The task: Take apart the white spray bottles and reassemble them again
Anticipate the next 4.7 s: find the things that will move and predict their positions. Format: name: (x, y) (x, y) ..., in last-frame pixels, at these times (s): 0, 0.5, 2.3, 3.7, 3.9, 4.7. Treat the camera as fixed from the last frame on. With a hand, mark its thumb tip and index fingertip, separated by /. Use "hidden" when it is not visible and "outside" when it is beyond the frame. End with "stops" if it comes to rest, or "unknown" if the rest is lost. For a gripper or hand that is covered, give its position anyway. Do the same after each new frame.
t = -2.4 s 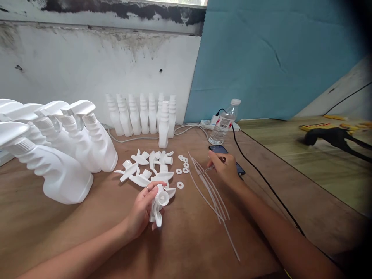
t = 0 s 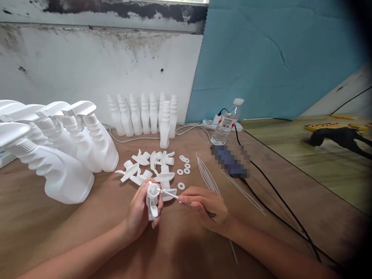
clear-handled screwdriver: (189, 203) (187, 191) (225, 164) (366, 98) (366, 97) (366, 95)
white trigger spray head: (153, 199) (152, 202) (134, 201) stops
white plastic bottle body: (63, 174) (63, 174) (65, 184) (138, 153) (140, 123) (155, 127)
white trigger spray head: (14, 136) (14, 136) (18, 151) (316, 84) outside (312, 90)
thin translucent dip tube: hidden hidden hidden (221, 90) outside (241, 32)
small white ring gasket: (159, 190) (172, 175) (179, 175) stops
left hand: (151, 182)/(157, 190) (150, 186)/(154, 185) (79, 201)/(55, 182) (132, 137)/(136, 140) (135, 130)/(129, 123) (159, 140)/(150, 135)
right hand: (195, 204)/(179, 202) (192, 198)/(183, 193) (204, 158)/(203, 170) (292, 96)/(313, 70) (354, 77)/outside (290, 94)/(318, 67)

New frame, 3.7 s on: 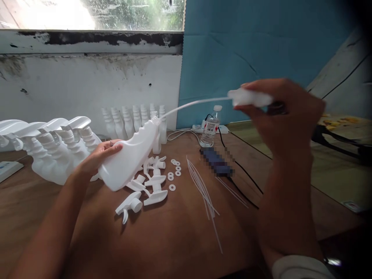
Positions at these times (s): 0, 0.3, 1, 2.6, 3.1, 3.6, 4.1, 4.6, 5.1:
clear-handled screwdriver: (276, 108) (276, 107) (278, 105) hidden (202, 162) (194, 188) (174, 189) (181, 206) (183, 207)
white plastic bottle body: (129, 159) (132, 132) (146, 135) (143, 137) stops
white trigger spray head: (251, 98) (311, 80) (253, 101) (154, 217) (153, 224) (147, 211) (145, 211) (151, 213) (153, 215)
thin translucent dip tube: (192, 103) (240, 39) (199, 62) (164, 195) (220, 187) (207, 181) (194, 174) stops
left hand: (122, 145)/(128, 148) (127, 138)/(122, 133) (150, 146)/(142, 143) (166, 223)/(167, 226) (167, 230)/(168, 223) (158, 213)/(161, 202) (157, 209)/(159, 205) (160, 211)/(159, 213) (161, 212)/(156, 218)
right hand: (236, 107)/(244, 89) (273, 93)/(308, 60) (235, 105)/(249, 87) (164, 193)/(168, 201) (196, 149)/(208, 158) (184, 162)/(178, 159) (171, 179)/(172, 190) (170, 204)/(168, 209) (173, 208)/(171, 219)

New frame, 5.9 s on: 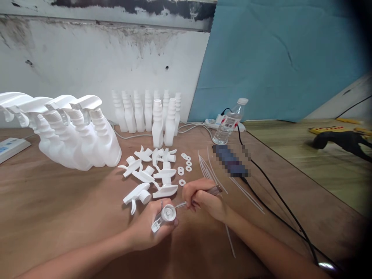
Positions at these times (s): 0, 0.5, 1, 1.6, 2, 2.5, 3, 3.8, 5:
clear-handled screwdriver: (199, 198) (187, 192) (206, 170) (205, 178) (205, 178) (207, 172) (176, 137) (239, 113) (204, 63)
white trigger spray head: (166, 216) (164, 214) (163, 230) (151, 177) (151, 183) stops
white plastic bottle body: (108, 141) (108, 141) (108, 141) (108, 141) (108, 141) (108, 141) (124, 198) (174, 172) (112, 207)
white trigger spray head: (88, 103) (88, 103) (88, 103) (88, 103) (88, 103) (92, 104) (120, 122) (215, 82) (248, 51)
left hand: (177, 219)/(166, 220) (179, 219)/(167, 219) (177, 239)/(173, 222) (162, 187)/(157, 162) (141, 142)/(131, 113) (94, 107)/(90, 97) (97, 119)/(79, 106) (190, 184)/(184, 160) (115, 160)/(153, 189)
right hand: (193, 198)/(191, 207) (186, 188)/(185, 194) (198, 165)/(196, 168) (198, 172)/(193, 176) (197, 173)/(193, 176) (201, 166)/(198, 156) (138, 159)/(147, 133) (202, 107)/(197, 107) (262, 71)/(222, 70)

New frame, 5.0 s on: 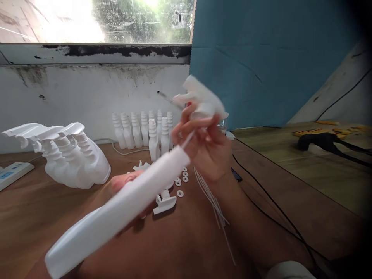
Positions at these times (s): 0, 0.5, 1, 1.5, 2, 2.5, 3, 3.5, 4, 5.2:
clear-handled screwdriver: (176, 105) (312, 58) (240, 97) (234, 110) (175, 180) (211, 151) (213, 155) (183, 211) (183, 216) (179, 228)
white plastic bottle body: (116, 213) (129, 138) (145, 141) stops
white trigger spray head: (201, 98) (352, 60) (261, 72) (201, 108) (160, 196) (165, 225) (154, 231) (154, 225) (153, 229) (144, 226)
thin translucent dip tube: (188, 140) (247, 134) (227, 155) (220, 164) (222, 177) (224, 186) (222, 190) (220, 194) stops
left hand: (119, 173)/(149, 196) (130, 134)/(124, 132) (150, 140)/(143, 137) (142, 133)/(138, 134) (168, 191)/(167, 181) (164, 208)/(169, 205) (159, 206)/(159, 214) (155, 200)/(156, 212) (157, 201)/(155, 216) (155, 199)/(153, 217)
right hand: (209, 110)/(189, 107) (371, 77)/(278, 75) (272, 84)/(250, 91) (224, 101)/(220, 128) (165, 183)/(184, 193) (208, 146)/(206, 155) (203, 155)/(198, 154) (176, 216)/(173, 218) (173, 221)/(172, 227) (170, 234)/(161, 233)

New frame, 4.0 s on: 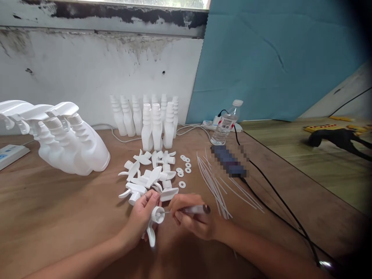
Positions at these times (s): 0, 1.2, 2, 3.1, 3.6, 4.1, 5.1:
clear-handled screwdriver: (189, 210) (186, 224) (190, 226) (194, 175) (195, 178) (184, 154) (217, 104)
white trigger spray head: (155, 220) (145, 217) (157, 218) (135, 181) stops
white plastic bottle body: (94, 146) (94, 146) (94, 146) (94, 146) (93, 148) (105, 153) (164, 177)
white trigger spray head: (65, 109) (65, 109) (65, 109) (65, 109) (66, 110) (90, 102) (262, 42)
left hand: (160, 192)/(157, 207) (157, 189)/(155, 208) (154, 196)/(159, 205) (135, 157)/(139, 148) (74, 114)/(65, 103) unknown
right hand: (178, 215)/(176, 221) (175, 230)/(165, 228) (181, 211)/(171, 207) (188, 174)/(185, 177) (188, 175)/(185, 175) (154, 183)/(163, 154) (247, 105)/(203, 107)

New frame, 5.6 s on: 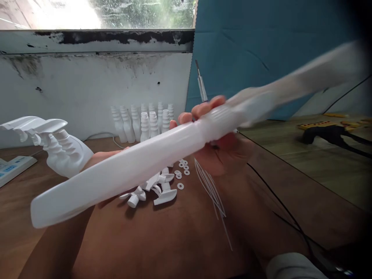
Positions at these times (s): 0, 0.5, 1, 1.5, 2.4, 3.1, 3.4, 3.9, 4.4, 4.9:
clear-handled screwdriver: (201, 84) (300, 58) (259, 80) (204, 175) hidden (222, 160) (218, 165) (212, 152) (178, 191) (184, 221)
white plastic bottle body: (119, 172) (122, 131) (134, 136) stops
white trigger spray head: (285, 89) (366, 57) (308, 45) (164, 166) (144, 227) (158, 229) (157, 226) (153, 217) (147, 214) (149, 217)
thin translucent dip tube: hidden (257, 139) (228, 143) (203, 193) (254, 244) (230, 201) hidden hidden hidden hidden
bunch of translucent dip tubes: (210, 190) (210, 190) (210, 190) (210, 190) (210, 190) (210, 190) (213, 184) (221, 181) (215, 181) (215, 181)
right hand: (229, 128)/(211, 101) outside/(322, 69) (304, 57)/(297, 76) (175, 160)/(177, 166) (226, 198)/(213, 192) (208, 173)/(208, 164) (209, 182)/(207, 172) (204, 166)/(202, 157) (180, 188)/(171, 195) (178, 219)/(169, 220)

